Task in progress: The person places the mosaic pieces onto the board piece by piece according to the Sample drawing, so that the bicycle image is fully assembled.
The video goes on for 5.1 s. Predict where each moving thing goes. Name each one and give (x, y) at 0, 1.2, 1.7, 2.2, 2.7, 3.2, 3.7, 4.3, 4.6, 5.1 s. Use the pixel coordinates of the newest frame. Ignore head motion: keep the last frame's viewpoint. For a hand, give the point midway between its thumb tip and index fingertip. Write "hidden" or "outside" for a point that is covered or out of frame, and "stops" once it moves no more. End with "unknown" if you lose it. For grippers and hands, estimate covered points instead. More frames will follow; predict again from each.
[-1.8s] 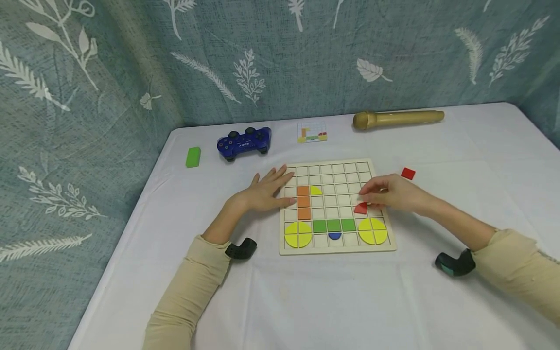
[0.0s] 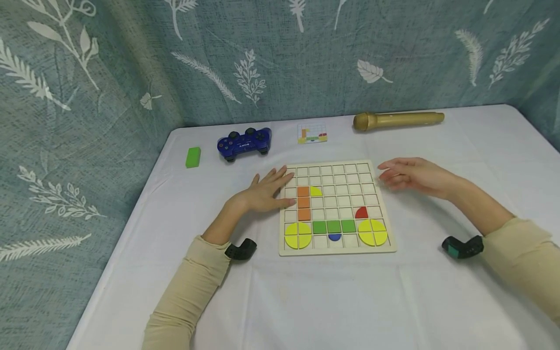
red square mosaic piece: hidden (407, 174) (409, 174) (414, 170) (403, 182) (384, 200) (378, 206) (374, 212) stops
right hand: (369, 167) (390, 168) (389, 171) (395, 168) (386, 179) (371, 196) (364, 204) (361, 206) stops

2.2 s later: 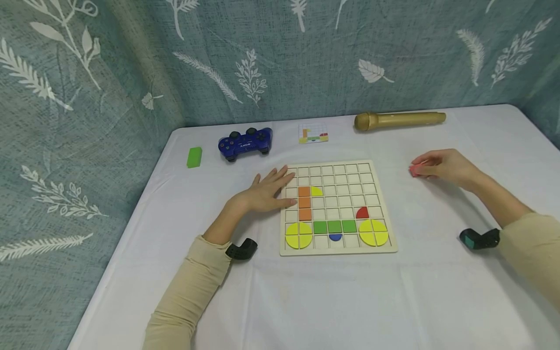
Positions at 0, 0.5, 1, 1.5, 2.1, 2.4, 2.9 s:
red square mosaic piece: (415, 170) (404, 182) (385, 200) (380, 206) (375, 212) stops
right hand: (396, 168) (388, 179) (372, 196) (365, 204) (362, 205) stops

